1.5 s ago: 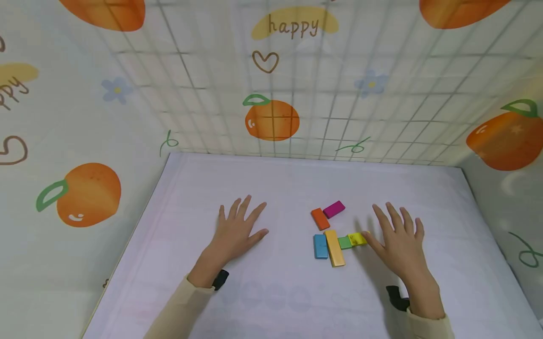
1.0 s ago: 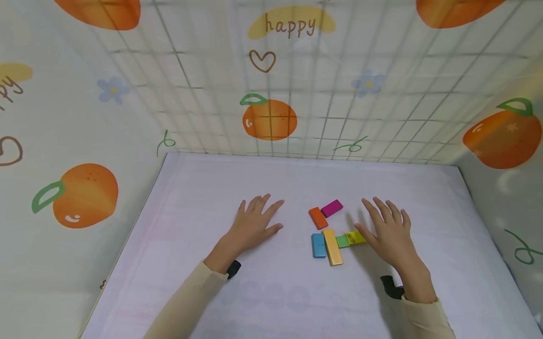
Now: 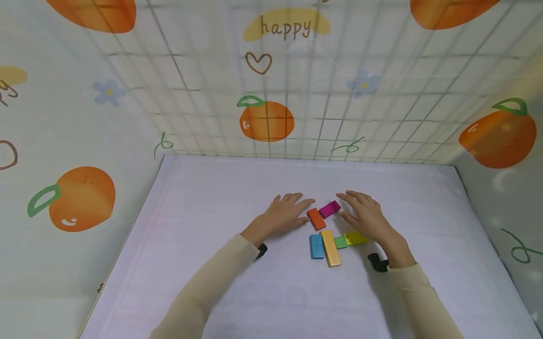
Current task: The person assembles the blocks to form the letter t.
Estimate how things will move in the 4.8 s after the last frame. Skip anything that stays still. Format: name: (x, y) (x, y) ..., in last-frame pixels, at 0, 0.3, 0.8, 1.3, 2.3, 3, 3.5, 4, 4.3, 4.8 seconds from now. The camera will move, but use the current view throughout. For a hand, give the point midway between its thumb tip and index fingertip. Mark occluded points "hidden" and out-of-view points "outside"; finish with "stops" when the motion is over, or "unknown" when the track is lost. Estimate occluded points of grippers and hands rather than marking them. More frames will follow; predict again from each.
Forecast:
red-orange rectangular block: (316, 218) (316, 218) (316, 219) (316, 219) (315, 221) (301, 214) (284, 212) (265, 213) (258, 214) (258, 218)
magenta rectangular block: (329, 209) (329, 209) (329, 210) (329, 210) (333, 210) (329, 209) (321, 210) (309, 211) (302, 211) (298, 212)
left hand: (309, 210) (311, 212) (312, 214) (312, 214) (309, 216) (294, 211) (277, 210) (258, 212) (251, 215) (251, 217)
right hand: (336, 205) (332, 206) (328, 209) (328, 210) (332, 211) (329, 210) (320, 211) (308, 211) (302, 212) (297, 213)

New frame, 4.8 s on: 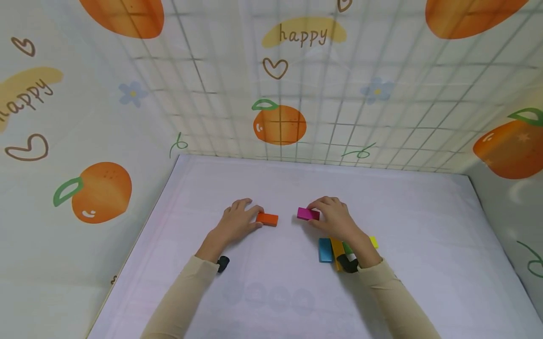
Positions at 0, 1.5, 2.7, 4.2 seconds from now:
magenta rectangular block: (308, 215) (291, 220) (287, 222) (287, 223)
right hand: (306, 216) (290, 222) (285, 224) (313, 230)

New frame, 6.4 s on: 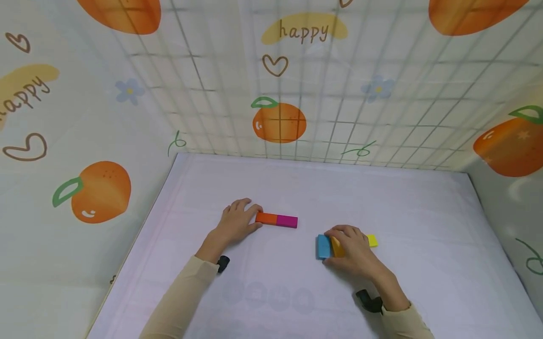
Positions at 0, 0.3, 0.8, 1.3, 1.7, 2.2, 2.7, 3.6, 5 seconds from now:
blue rectangular block: (323, 247) (320, 240) (312, 225) (302, 215) (293, 207) (285, 203) (280, 203) stops
right hand: (324, 247) (320, 241) (311, 227) (301, 217) (293, 208) (284, 204) (280, 204) (279, 206) (295, 207)

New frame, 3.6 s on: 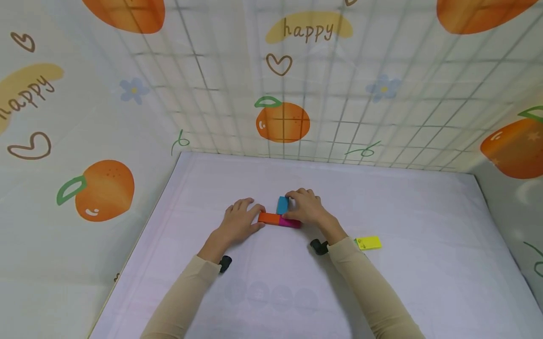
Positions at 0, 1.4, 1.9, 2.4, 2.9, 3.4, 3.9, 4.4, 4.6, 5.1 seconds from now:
long yellow-orange block: (342, 253) (342, 253) (342, 253) (342, 253) (342, 253) (342, 253) (342, 253) (341, 252) (338, 251) (324, 249)
right hand: (282, 206) (297, 207) (319, 221) (335, 235) (342, 248) (342, 251) (342, 252) (340, 252) (338, 251) (324, 249)

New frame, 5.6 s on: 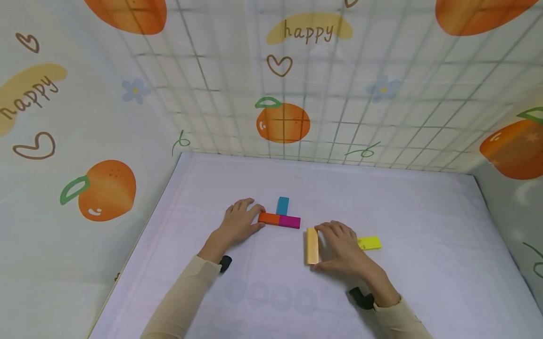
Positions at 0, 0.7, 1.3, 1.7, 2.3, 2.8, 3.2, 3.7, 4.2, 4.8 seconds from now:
long yellow-orange block: (311, 246) (296, 242) (280, 239) (276, 239) stops
right hand: (312, 247) (296, 243) (280, 241) (277, 240) (276, 241) (277, 242) (277, 241) (276, 241) (277, 240) (295, 238)

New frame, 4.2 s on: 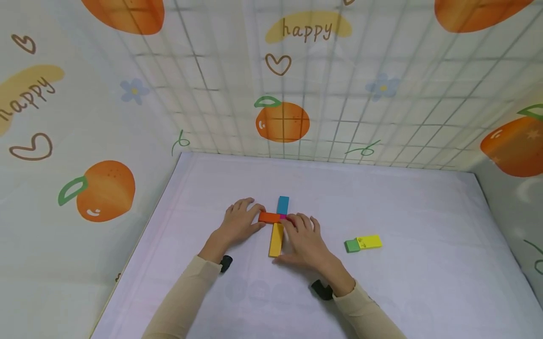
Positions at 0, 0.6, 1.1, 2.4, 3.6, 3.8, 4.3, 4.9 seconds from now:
small green square block: (351, 246) (351, 246) hidden (352, 245) (333, 250) (325, 252) (311, 256) (294, 262)
right hand: (277, 240) (296, 238) (324, 242) (351, 246) (331, 252) (325, 254) (310, 259) (292, 264)

